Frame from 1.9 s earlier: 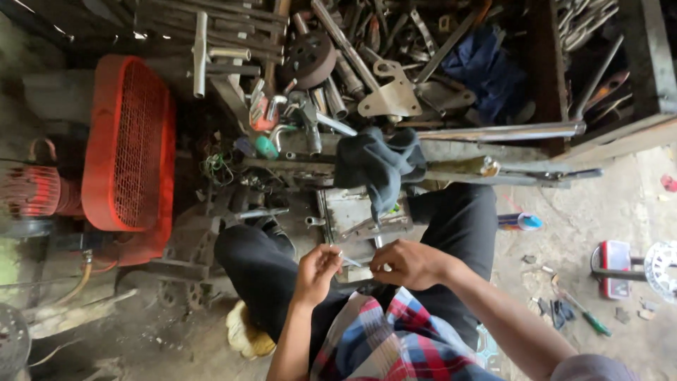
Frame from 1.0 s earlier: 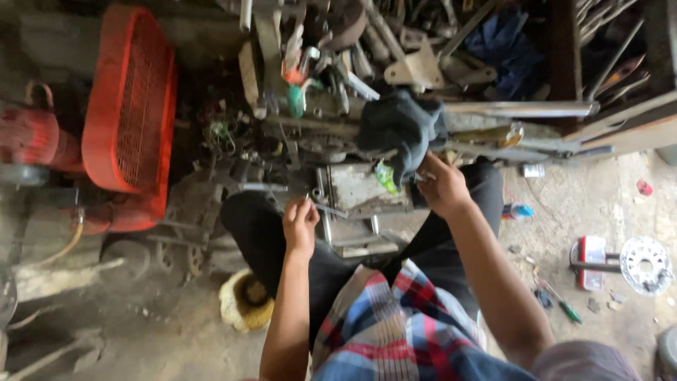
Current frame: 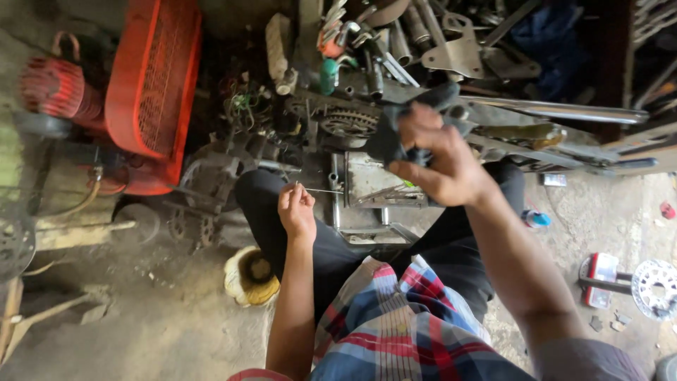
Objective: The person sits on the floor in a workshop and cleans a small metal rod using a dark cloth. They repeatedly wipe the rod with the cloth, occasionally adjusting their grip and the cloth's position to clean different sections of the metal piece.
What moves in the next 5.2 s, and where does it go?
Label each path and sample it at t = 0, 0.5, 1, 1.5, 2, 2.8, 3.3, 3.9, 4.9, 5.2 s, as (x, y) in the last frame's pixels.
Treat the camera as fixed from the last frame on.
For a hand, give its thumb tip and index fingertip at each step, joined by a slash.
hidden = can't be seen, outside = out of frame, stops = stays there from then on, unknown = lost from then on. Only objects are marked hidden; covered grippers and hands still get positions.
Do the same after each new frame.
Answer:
dark cloth: (407, 129) (339, 204) (377, 205) (364, 217) (362, 226) (367, 224) (369, 223) (368, 219) (364, 223) (361, 227)
small thin metal rod: (320, 190) (310, 201) (355, 207) (351, 202) (359, 206) (359, 205) (358, 205) hidden hidden hidden
left hand: (299, 187)/(296, 185) (284, 202)/(282, 201) (333, 195)/(336, 191) (353, 206)/(355, 201) (358, 208)/(359, 203) (355, 207)/(358, 204) (358, 212)/(360, 207) (357, 210)/(356, 209) (362, 211)/(358, 210) (362, 214)/(357, 212)
right hand: (397, 172)/(406, 159) (358, 202)/(361, 194) (392, 197)/(392, 195) (371, 211)/(363, 208) (367, 219)/(361, 223) (375, 210)/(368, 214) (374, 211)/(366, 214) (373, 208)/(368, 214) (368, 223)/(367, 220) (370, 225)/(370, 223)

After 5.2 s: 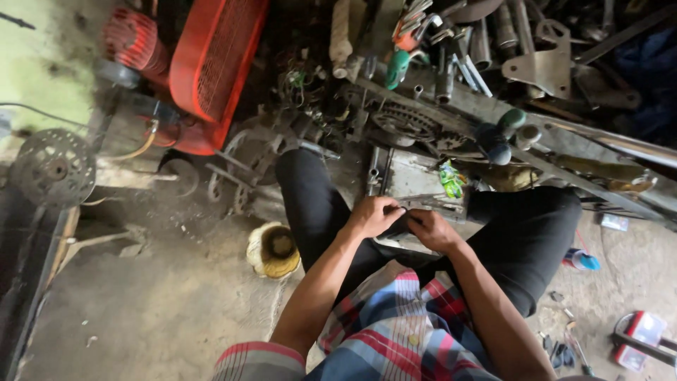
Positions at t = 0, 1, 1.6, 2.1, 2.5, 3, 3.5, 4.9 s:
dark cloth: (398, 223) (398, 220) (403, 211) (405, 207) (405, 206) (403, 201) (404, 218) (403, 214)
right hand: (408, 224)/(408, 222) (404, 229)/(403, 220) (413, 215)/(413, 211) (411, 215)/(412, 205) (407, 214)/(409, 204) (410, 210)/(410, 202) (413, 201)/(403, 208) (405, 215)/(397, 214)

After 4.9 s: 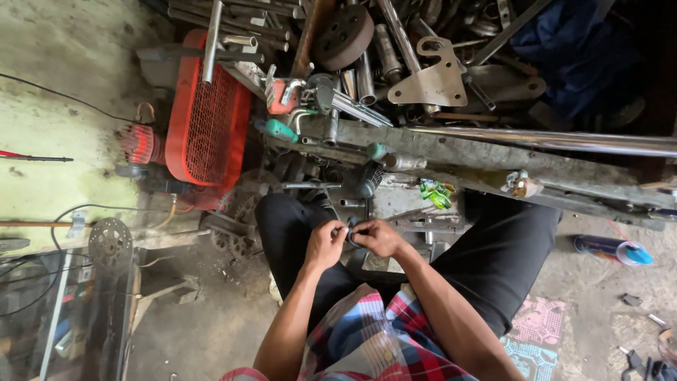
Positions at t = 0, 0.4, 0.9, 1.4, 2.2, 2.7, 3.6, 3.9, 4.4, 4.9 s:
dark cloth: (354, 237) (352, 239) (352, 234) (352, 229) (361, 220) (359, 228) (355, 233) (353, 238) (350, 247) (348, 228)
small thin metal rod: (347, 228) (344, 225) (340, 221) (312, 212) (349, 230) (348, 228) (314, 226) (328, 228) (327, 237) hidden
left hand: (347, 230)/(344, 229) (325, 221)/(323, 220) (335, 219)/(340, 217) (322, 215)/(327, 211) (350, 233)/(358, 232) (346, 238)/(353, 236) (311, 229)/(312, 225) (323, 229)/(323, 225) (324, 236)/(322, 228) (337, 214)/(337, 212)
right hand: (354, 239)/(351, 238) (353, 238)/(351, 235) (355, 232)/(352, 236) (353, 223)/(348, 221) (361, 211)/(355, 211) (358, 214)/(350, 220) (357, 219)/(351, 224) (350, 226)/(345, 230) (348, 230)/(343, 234) (337, 248)/(334, 241)

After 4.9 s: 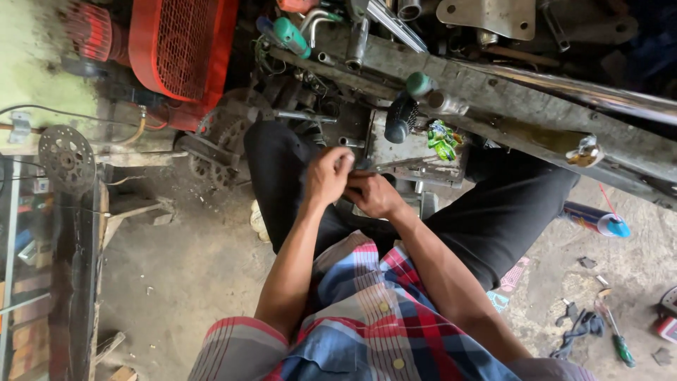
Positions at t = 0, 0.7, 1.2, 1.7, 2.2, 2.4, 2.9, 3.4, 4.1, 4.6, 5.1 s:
dark cloth: (361, 173) (367, 171) (364, 176) (361, 185) (368, 183) (366, 183) (373, 178) (379, 171) (369, 173) (364, 174) (368, 170)
small thin metal rod: hidden hidden hidden hidden (346, 181) (349, 174) (356, 181) (362, 162) (368, 163) (365, 167) (358, 188)
left hand: (351, 156)/(350, 153) (330, 163)/(332, 172) (357, 175)/(358, 190) (345, 186)/(339, 197) (341, 179)/(340, 180) (344, 178)/(346, 181) (345, 185)/(346, 186) (352, 175)/(356, 173) (364, 181)/(362, 183) (363, 181)/(359, 184) (349, 190)/(344, 195)
right hand: (347, 194)/(343, 186) (370, 158)/(362, 162) (363, 166)/(358, 168) (360, 177)/(355, 182) (369, 162)/(361, 168) (369, 166)/(358, 168) (373, 169)/(367, 174) (391, 160)/(378, 158) (371, 171)/(371, 170) (369, 173)/(363, 181) (376, 179)/(373, 183)

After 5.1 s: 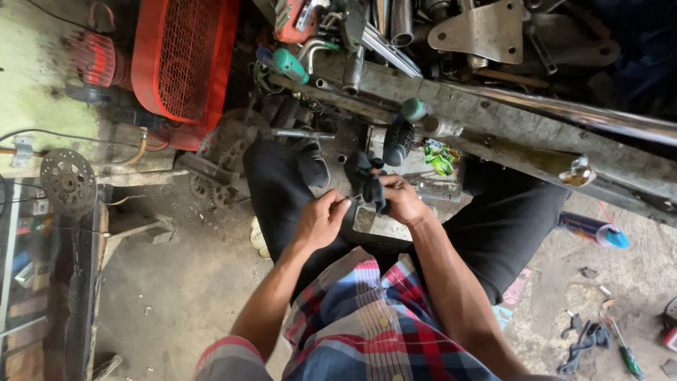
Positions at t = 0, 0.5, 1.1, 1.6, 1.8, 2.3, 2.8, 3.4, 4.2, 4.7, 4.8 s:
dark cloth: (365, 180) (356, 200) (364, 186) (364, 183) (369, 179) (354, 195) (358, 197) (370, 183) (368, 187) (362, 192) (364, 193)
small thin metal rod: (355, 198) (355, 198) (355, 197) (342, 199) (325, 188) (338, 194) (347, 188) (348, 181) (352, 188) (325, 171) (327, 168)
left hand: (347, 200)/(342, 205) (318, 199)/(316, 202) (354, 199)/(358, 209) (333, 192)/(334, 194) (320, 194)/(320, 199) (328, 196)/(329, 196) (336, 194)/(337, 194) (345, 197)/(353, 205) (342, 197)/(350, 202) (324, 172)/(322, 171) (329, 175)/(325, 170)
right hand: (373, 189)/(370, 192) (366, 196)/(362, 197) (370, 183)/(367, 176) (368, 180)/(366, 167) (373, 178)/(372, 166) (357, 196)/(352, 189) (364, 187)/(359, 180) (380, 171)/(367, 166) (372, 170)/(360, 173) (363, 188)/(355, 183) (365, 185)/(356, 180)

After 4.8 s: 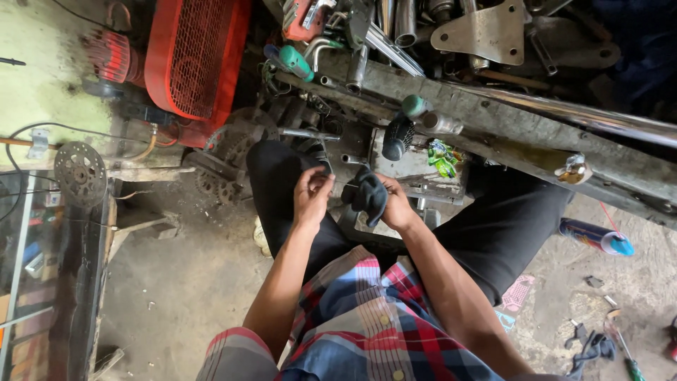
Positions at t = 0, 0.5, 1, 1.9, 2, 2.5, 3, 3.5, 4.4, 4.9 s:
dark cloth: (366, 195) (371, 193) (367, 189) (366, 189) (364, 188) (367, 192) (371, 191) (378, 188) (383, 191) (382, 195)
small thin metal rod: (330, 169) (354, 185) (352, 192) (352, 187) (352, 187) (351, 184) (367, 200) (374, 194) (382, 198) (389, 204)
left hand: (332, 176)/(329, 172) (341, 194)/(344, 190) (347, 195)/(354, 195) (334, 196)/(338, 198) (323, 188)/(325, 190) (328, 179)/(333, 186) (363, 205)/(366, 213) (373, 204)/(378, 220) (376, 211)/(381, 210) (383, 214)/(391, 216)
right hand: (368, 187)/(358, 182) (375, 179)/(364, 175) (363, 187)/(359, 182) (369, 175)/(360, 180) (365, 179)/(356, 181) (374, 180)/(363, 175) (370, 180)/(361, 177) (383, 174)/(374, 170) (395, 184)/(388, 181) (399, 190)/(390, 184)

